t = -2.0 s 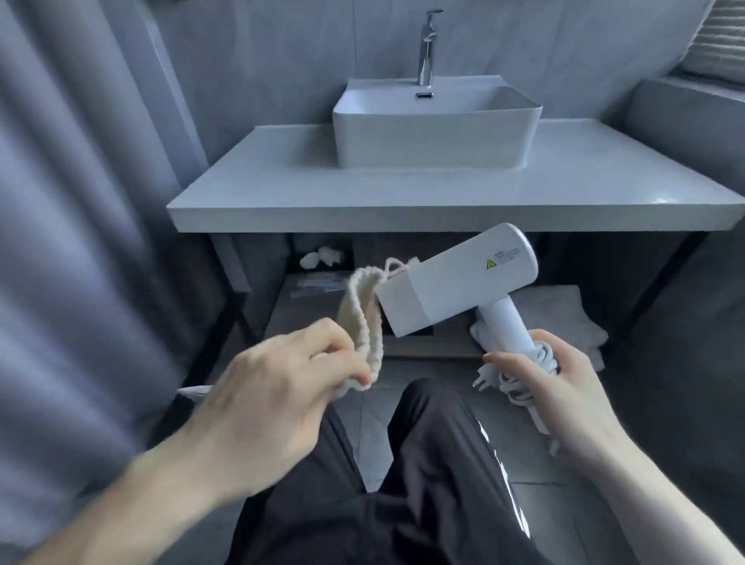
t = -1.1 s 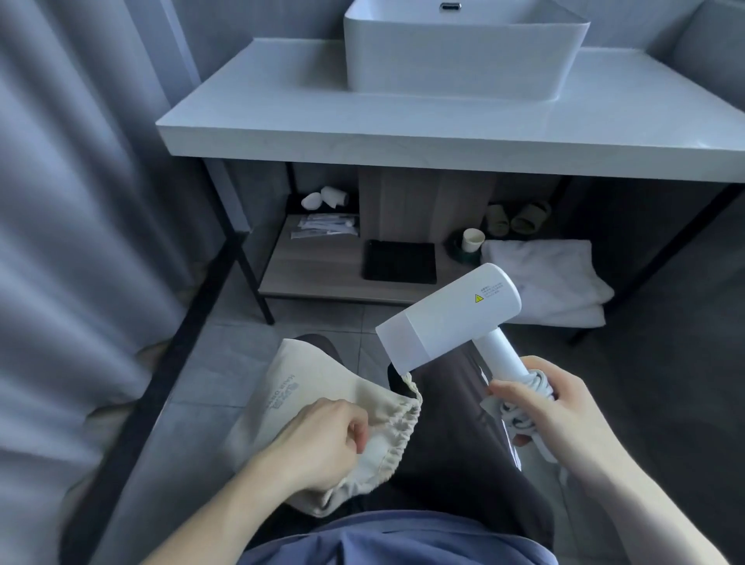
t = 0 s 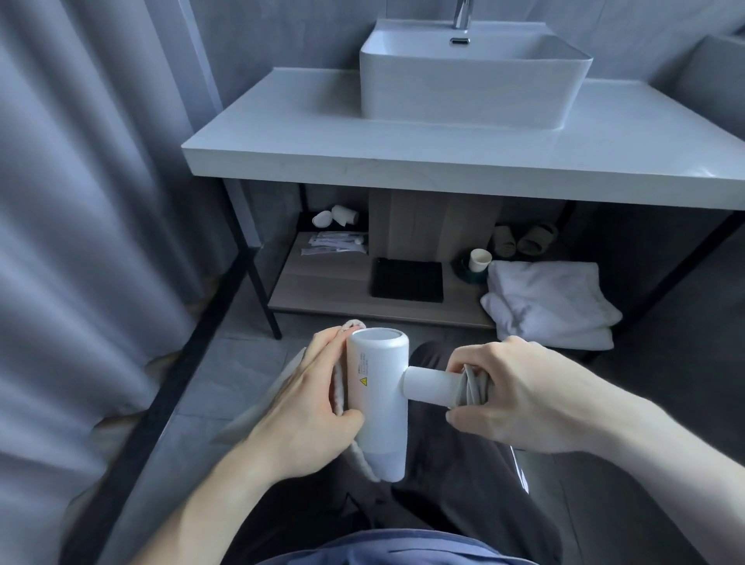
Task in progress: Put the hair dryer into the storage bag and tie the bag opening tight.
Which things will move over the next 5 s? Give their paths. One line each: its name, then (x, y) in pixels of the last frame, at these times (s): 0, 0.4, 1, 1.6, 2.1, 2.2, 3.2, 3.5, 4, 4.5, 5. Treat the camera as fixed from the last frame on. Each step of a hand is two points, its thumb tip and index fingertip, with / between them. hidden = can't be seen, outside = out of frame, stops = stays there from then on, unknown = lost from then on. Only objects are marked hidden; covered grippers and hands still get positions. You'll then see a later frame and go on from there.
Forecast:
white hair dryer: (402, 390) (403, 376) (400, 385) (441, 367) (428, 373) (422, 373) (389, 356) (387, 348) (424, 375) (405, 312) hidden
beige drawstring storage bag: (332, 390) (337, 381) (342, 387) (382, 365) (380, 387) (377, 385) (389, 347) (391, 355) (415, 366) (399, 349) (401, 382)
left hand: (347, 409)/(362, 322) (346, 406)/(358, 315) (350, 401)/(383, 321) (366, 412)/(404, 338) (358, 384)/(384, 343) (353, 366)/(370, 331) (338, 360)/(384, 301) (338, 353)/(377, 299) (367, 340)/(403, 284) (366, 327)/(382, 271) (381, 329)/(395, 280)
right hand: (454, 410)/(463, 388) (466, 383)/(470, 368) (459, 387)/(469, 381) (446, 366)/(472, 390) (405, 346)/(398, 372) (399, 347)/(390, 369) (372, 327)/(362, 337) (388, 352)/(375, 340) (475, 390)/(477, 353) (450, 266)/(429, 248) (443, 337)/(460, 360)

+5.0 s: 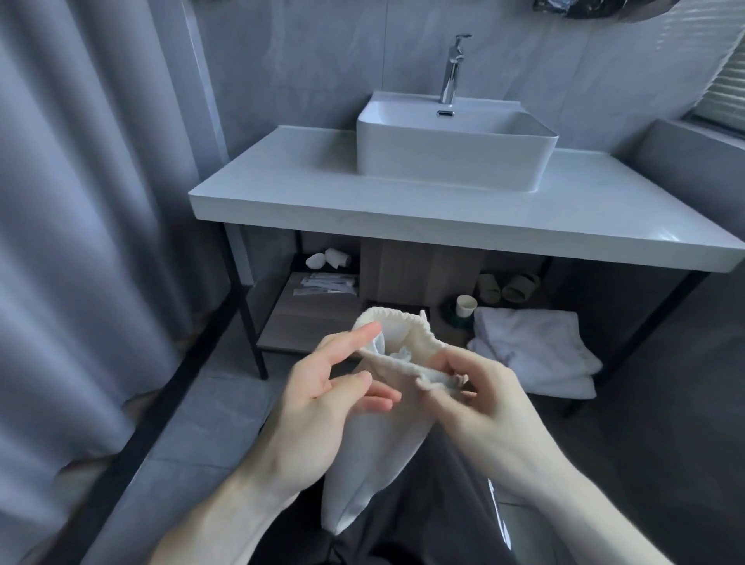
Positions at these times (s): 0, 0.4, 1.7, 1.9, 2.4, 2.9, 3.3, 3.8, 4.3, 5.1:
beige drawstring storage bag: (382, 425) (414, 420) (370, 417) (368, 409) (370, 400) (371, 400) (365, 394) (361, 394) (364, 399) (378, 388)
left hand: (365, 374)/(380, 328) (351, 360)/(365, 322) (299, 327)/(313, 330) (278, 311)/(294, 321) (264, 302)/(269, 310) (224, 289)/(233, 296) (234, 272)/(253, 290) (233, 339)/(224, 285) (321, 314)/(309, 337) (265, 297)/(258, 320)
right hand: (421, 383)/(437, 405) (461, 370)/(485, 375) (444, 326)/(490, 369) (450, 323)/(489, 369) (507, 315)/(496, 323) (529, 331)/(516, 336) (437, 319)/(439, 294) (399, 326)/(394, 328) (427, 323)/(417, 329) (497, 293)/(493, 296)

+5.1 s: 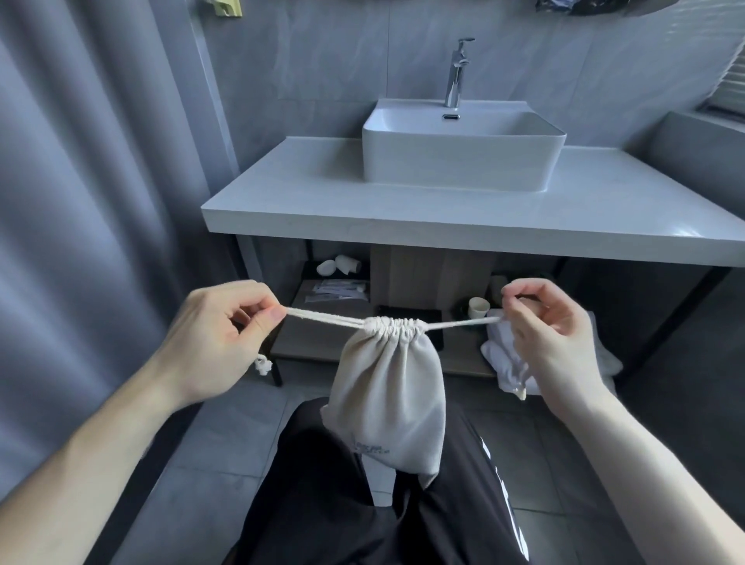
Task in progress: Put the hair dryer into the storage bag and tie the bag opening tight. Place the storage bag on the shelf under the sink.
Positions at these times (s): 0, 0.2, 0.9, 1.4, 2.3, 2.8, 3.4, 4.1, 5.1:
beige drawstring storage bag: (389, 396) (393, 388) (372, 408) (378, 386) (397, 351) (401, 350) (400, 330) (398, 337) (406, 326)
left hand: (275, 308)/(268, 331) (268, 298)/(261, 321) (294, 293)/(302, 322) (287, 325)/(282, 335) (390, 290)/(397, 294) (391, 302)/(384, 306) (368, 324)/(391, 337) (383, 325)/(378, 334) (394, 306)/(384, 308)
right hand: (507, 298)/(503, 301) (505, 290)/(502, 294) (382, 376)/(379, 344) (400, 330)/(392, 341) (411, 294)/(416, 285) (408, 320)/(401, 320) (421, 298)/(418, 293) (440, 330)/(437, 327) (436, 328)/(440, 325)

